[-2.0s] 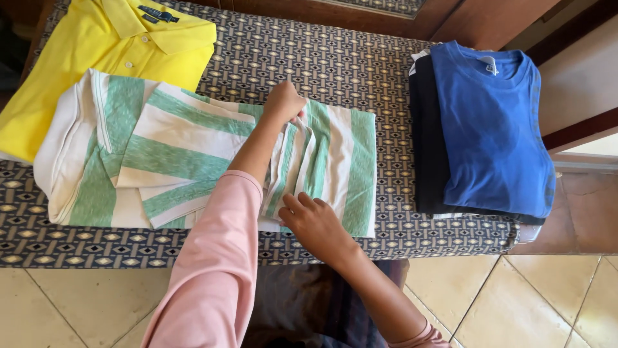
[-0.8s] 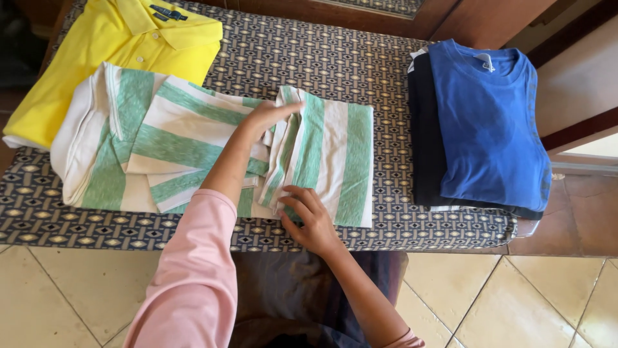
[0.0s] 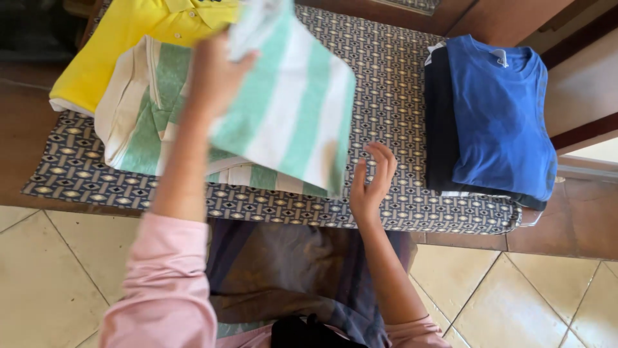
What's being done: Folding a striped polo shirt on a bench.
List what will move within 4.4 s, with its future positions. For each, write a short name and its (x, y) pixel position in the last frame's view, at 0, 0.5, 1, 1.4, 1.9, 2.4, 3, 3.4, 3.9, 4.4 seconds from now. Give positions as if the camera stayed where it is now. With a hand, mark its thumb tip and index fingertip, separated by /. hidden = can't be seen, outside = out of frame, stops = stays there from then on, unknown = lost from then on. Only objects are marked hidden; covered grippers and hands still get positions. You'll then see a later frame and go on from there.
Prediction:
green and white striped polo shirt: (241, 114) (212, 115) (205, 114) (298, 101) (344, 148) (338, 149) stops
left hand: (259, 54)/(249, 37) (132, 94)/(103, 90) (136, 107)/(124, 88) (204, 90)/(202, 72) (276, 126)/(263, 91) (310, 111)/(299, 90) (297, 108)/(288, 88) (294, 143)/(287, 128) (286, 175)/(264, 155) (272, 182)/(261, 173)
right hand: (362, 161)/(365, 150) (317, 132)/(318, 135) (283, 133)/(288, 126) (397, 111)/(398, 95) (429, 147)/(433, 141) (365, 126)/(371, 106) (401, 129)/(408, 117) (390, 162)/(406, 145) (385, 187)/(400, 168) (391, 196)/(390, 188)

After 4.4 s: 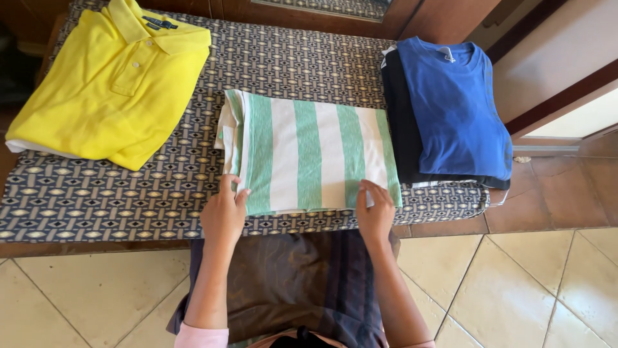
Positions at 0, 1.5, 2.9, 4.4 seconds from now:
left hand: (247, 190)/(235, 182) (331, 156)/(333, 136) (250, 200)/(235, 145) (287, 117)/(279, 98)
right hand: (363, 191)/(361, 184) (344, 138)/(348, 118) (365, 197)/(378, 182) (316, 121)/(314, 99)

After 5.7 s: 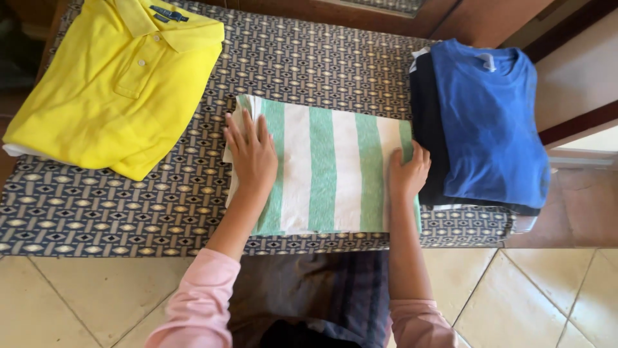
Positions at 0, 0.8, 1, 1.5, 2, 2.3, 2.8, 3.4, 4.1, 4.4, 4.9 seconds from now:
green and white striped polo shirt: (323, 169) (415, 53) (346, 119) (328, 130) (325, 141) (320, 143) (323, 138) (319, 137) (320, 144) (324, 147) (321, 142)
left hand: (268, 140)/(261, 117) (274, 10)/(358, 8) (289, 76)/(313, 77) (284, 146)/(269, 131) (284, 121)/(272, 115) (285, 76)/(274, 86) (280, 68)/(275, 70) (275, 82)/(263, 93) (264, 176)/(256, 191) (268, 183)/(259, 197) (308, 140)/(302, 117)
right hand: (398, 149)/(413, 140) (424, 95)/(411, 84) (348, 187)/(333, 177) (372, 165)/(387, 169) (373, 142)/(381, 150) (370, 98)/(377, 109) (378, 81)/(376, 85) (368, 98)/(368, 103) (376, 184)/(380, 196) (378, 193)/(382, 206) (330, 142)/(342, 125)

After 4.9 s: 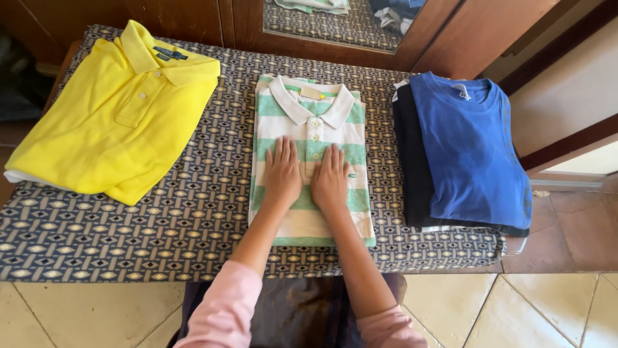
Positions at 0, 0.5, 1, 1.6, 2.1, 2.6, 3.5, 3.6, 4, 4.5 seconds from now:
left hand: (298, 163)/(292, 141) (285, 115)/(273, 99) (290, 102)/(275, 79) (274, 121)/(262, 101) (305, 126)/(294, 105) (276, 121)/(261, 102) (286, 127)/(272, 107) (287, 127)/(272, 108) (282, 122)/(266, 104) (286, 127)/(271, 108)
right hand: (318, 164)/(330, 147) (328, 116)/(344, 106) (347, 112)/(368, 95) (356, 126)/(371, 113) (323, 122)/(334, 106) (356, 128)/(369, 116) (331, 168)/(340, 151) (327, 165)/(334, 146) (336, 148)/(350, 137) (317, 146)/(328, 127)

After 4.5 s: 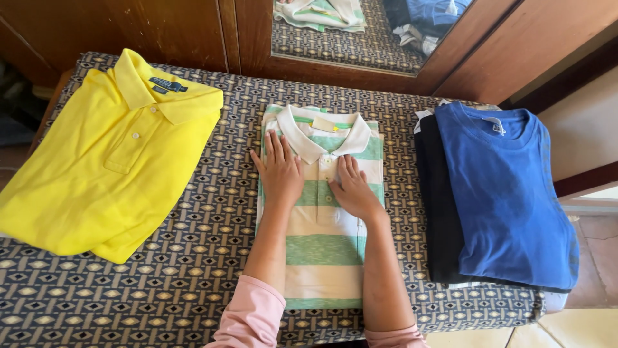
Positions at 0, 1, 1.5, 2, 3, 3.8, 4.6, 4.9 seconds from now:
left hand: (298, 157)/(281, 136) (291, 143)/(290, 130) (305, 157)/(305, 143) (290, 139)/(270, 118) (321, 155)/(308, 129) (314, 154)/(285, 134) (308, 197)/(282, 173) (312, 207)/(284, 181)
right hand: (332, 179)/(344, 156) (354, 154)/(351, 147) (347, 157)/(355, 139) (374, 153)/(387, 134) (333, 153)/(340, 132) (342, 158)/(364, 145) (344, 198)/(372, 182) (342, 210)/(372, 195)

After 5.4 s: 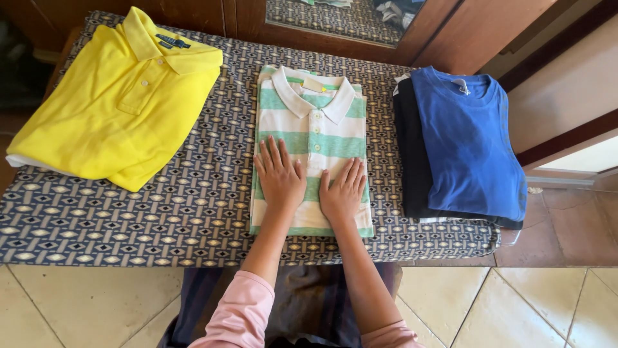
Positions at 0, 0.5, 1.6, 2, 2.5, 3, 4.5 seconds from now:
left hand: (297, 161)/(278, 139) (303, 175)/(281, 154) (317, 186)/(311, 163) (317, 166)/(305, 144) (313, 141)/(303, 121) (311, 128)/(296, 106) (305, 90)/(288, 74)
right hand: (326, 171)/(355, 158) (323, 193)/(351, 181) (322, 194)/(330, 171) (321, 169)/(329, 147) (319, 143)/(328, 124) (320, 131)/(328, 113) (336, 101)/(344, 84)

